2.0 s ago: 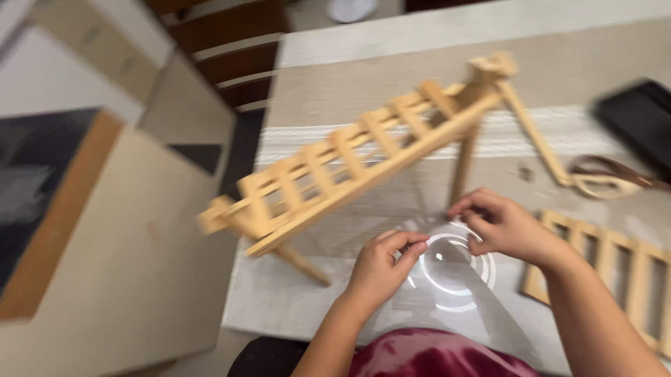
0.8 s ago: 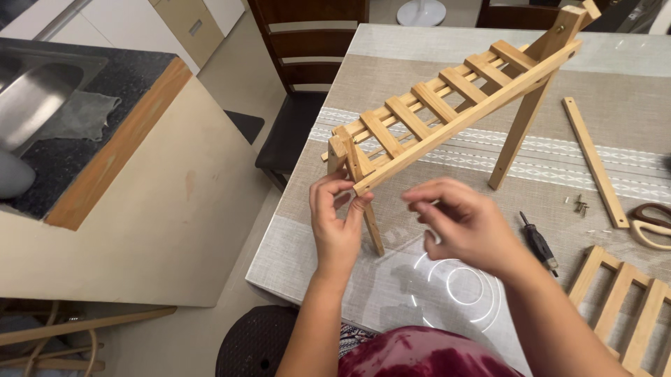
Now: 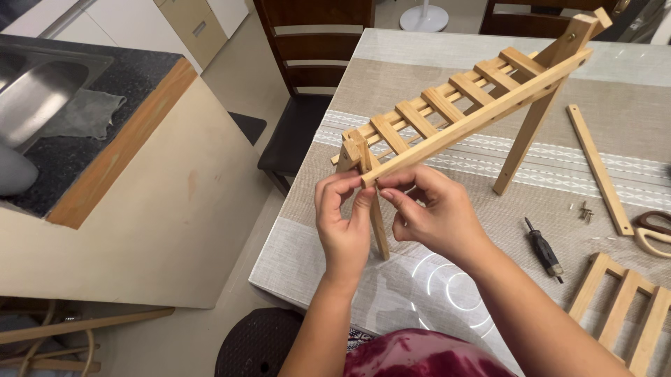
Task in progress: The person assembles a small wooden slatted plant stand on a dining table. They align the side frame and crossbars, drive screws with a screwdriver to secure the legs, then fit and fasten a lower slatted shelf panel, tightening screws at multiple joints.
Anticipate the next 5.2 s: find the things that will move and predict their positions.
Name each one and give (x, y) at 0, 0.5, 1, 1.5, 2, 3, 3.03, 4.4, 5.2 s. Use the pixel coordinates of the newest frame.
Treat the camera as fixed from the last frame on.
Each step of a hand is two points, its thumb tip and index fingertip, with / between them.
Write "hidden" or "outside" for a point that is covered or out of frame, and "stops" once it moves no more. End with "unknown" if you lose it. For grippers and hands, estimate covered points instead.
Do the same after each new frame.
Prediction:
wooden slatted plant stand: (456, 115) (458, 121) (455, 127) (453, 130) (462, 112) (456, 95) stops
black screwdriver: (543, 250) (543, 250) (543, 250) (543, 250) (543, 250) (543, 250) (543, 250) (535, 229) (465, 198)
small metal screw: (377, 187) (400, 216) (415, 225) (416, 223) (389, 201) (415, 176) (415, 173) hidden hidden
left hand: (373, 187)/(361, 182) (395, 220)/(380, 211) (404, 226)/(390, 219) (405, 231)/(394, 224) (392, 220)/(355, 155) (407, 184)/(401, 167) (407, 182)/(400, 167) (421, 182)/(415, 168) (423, 181)/(419, 168)
right hand: (384, 195)/(384, 187) (410, 221)/(409, 214) (426, 235)/(425, 218) (420, 231)/(432, 205) (397, 208)/(401, 173) (420, 187)/(423, 177) (420, 186)/(423, 177) (524, 254)/(542, 227) (486, 232)/(474, 190)

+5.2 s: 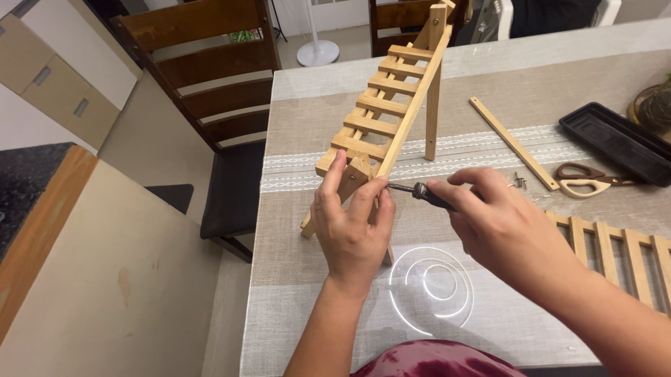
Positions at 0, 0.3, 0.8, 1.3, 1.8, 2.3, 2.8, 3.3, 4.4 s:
black screwdriver: (435, 195) (436, 193) (440, 198) (440, 193) (435, 182) (436, 187) (451, 192) (456, 185) (451, 189)
left hand: (388, 191)/(382, 180) (387, 191)/(379, 179) (388, 191)/(371, 183) (392, 197)/(365, 187) (404, 196)/(371, 188) (406, 189)/(398, 175) (402, 187)/(394, 179) (409, 188)/(386, 171) (405, 189)/(384, 177)
right hand: (455, 219)/(435, 186) (461, 213)/(433, 179) (433, 218)/(439, 183) (441, 198)/(445, 190) (433, 197)/(439, 176) (435, 203)/(431, 188) (492, 218)/(487, 192) (483, 179)/(474, 185) (449, 208)/(458, 172)

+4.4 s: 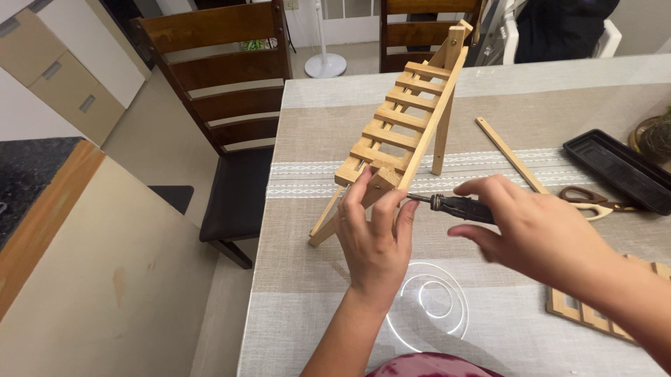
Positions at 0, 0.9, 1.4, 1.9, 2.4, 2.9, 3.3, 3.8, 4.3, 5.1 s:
left hand: (418, 204)/(399, 191) (414, 202)/(415, 191) (419, 203)/(401, 191) (421, 203)/(387, 198) (412, 203)/(384, 192) (413, 204)/(392, 192) (418, 199)/(413, 193) (421, 201)/(406, 192) (415, 201)/(407, 192) (389, 193)/(370, 159)
right hand: (459, 226)/(469, 192) (461, 235)/(460, 199) (481, 227)/(491, 202) (480, 238)/(490, 210) (469, 234)/(480, 203) (471, 208)/(470, 199) (467, 235)/(471, 198) (482, 198)/(481, 205) (462, 234)/(467, 203) (458, 230)/(483, 207)

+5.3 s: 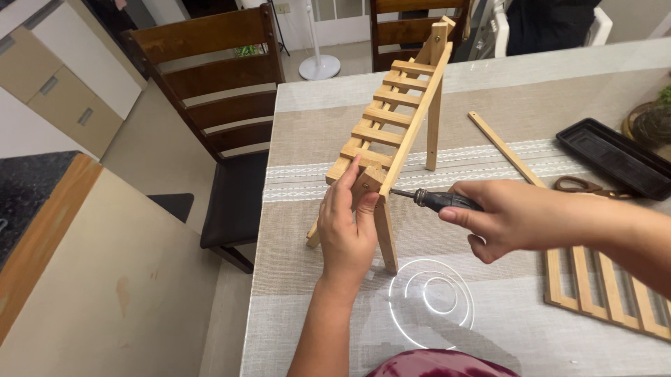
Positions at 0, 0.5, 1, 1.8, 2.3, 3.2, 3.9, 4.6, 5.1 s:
black screwdriver: (442, 201) (430, 201) (426, 201) (425, 199) (428, 200) (431, 196) (465, 218) (479, 242) (481, 240)
left hand: (377, 190)/(359, 160) (387, 197)/(362, 158) (386, 197)/(362, 160) (390, 197)/(365, 159) (389, 196)/(364, 158) (387, 196)/(364, 159) (389, 210)/(347, 166) (388, 204)/(346, 171) (368, 232)/(338, 223)
right hand: (437, 221)/(467, 227) (435, 225)/(462, 199) (432, 215)/(441, 227) (429, 213)/(456, 199) (419, 220)/(451, 216) (413, 210)/(453, 227) (461, 231)/(477, 220) (479, 252)/(490, 245) (483, 249)/(490, 236)

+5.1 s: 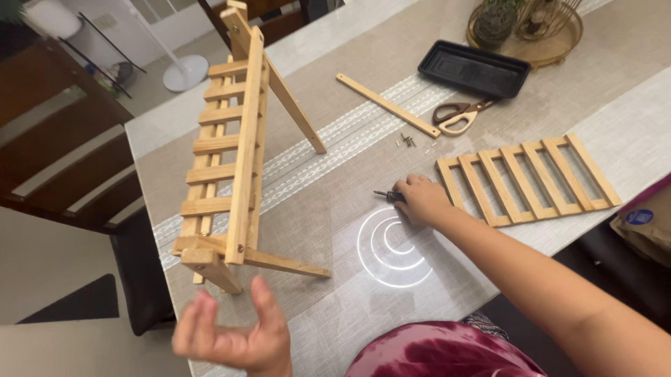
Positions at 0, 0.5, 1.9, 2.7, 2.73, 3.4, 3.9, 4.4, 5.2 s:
black screwdriver: (394, 196) (408, 194) stops
flat wooden crossbar: (388, 105) (375, 90) (344, 163) (348, 179) stops
slatted wooden shelf panel: (527, 180) (527, 180) (527, 180) (535, 173) (535, 174) (542, 143) (427, 182) (404, 200) (363, 218)
left hand: (257, 278)/(206, 299) (285, 293)/(291, 289) (292, 286)/(294, 278) (306, 277)/(310, 268) (305, 277)/(310, 268) (310, 273)/(313, 266) (320, 281)/(333, 269) (337, 287)/(345, 271) (355, 262)/(344, 238)
right hand: (397, 206)/(398, 191) (415, 138)/(409, 124) (359, 210)/(358, 198) (463, 186)/(468, 165) (465, 185)/(471, 164) (495, 187)/(497, 138) (472, 216)/(455, 195) (450, 230)/(433, 208) (405, 266)/(364, 252)

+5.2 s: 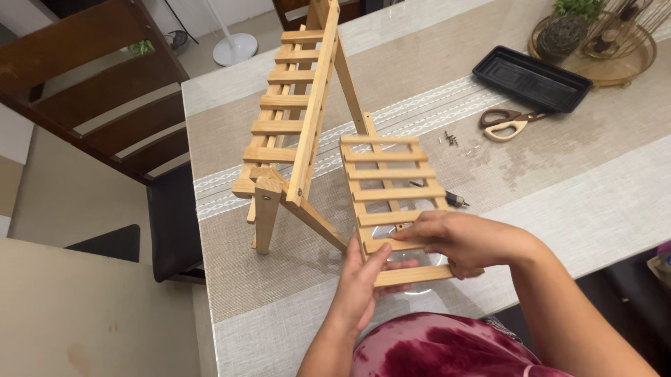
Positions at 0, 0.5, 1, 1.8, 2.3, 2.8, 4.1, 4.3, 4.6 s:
slatted wooden shelf panel: (396, 207) (429, 207) (424, 195) (488, 188) (495, 241) (452, 191) (426, 190) (431, 188) (421, 191)
left hand: (385, 246)/(375, 223) (360, 257)/(384, 241) (391, 267)/(383, 235) (404, 267)/(411, 248) (429, 279)/(431, 269) (406, 243)/(418, 236) (441, 274)/(425, 247) (380, 258)/(369, 246) (355, 256)/(325, 250)
right hand: (433, 258)/(394, 238) (538, 143)/(505, 136) (492, 183)/(482, 157) (559, 171)/(547, 132) (473, 200)/(438, 172) (568, 232)/(537, 239) (472, 190)/(449, 195) (470, 185)/(449, 193) (454, 183)/(439, 186)

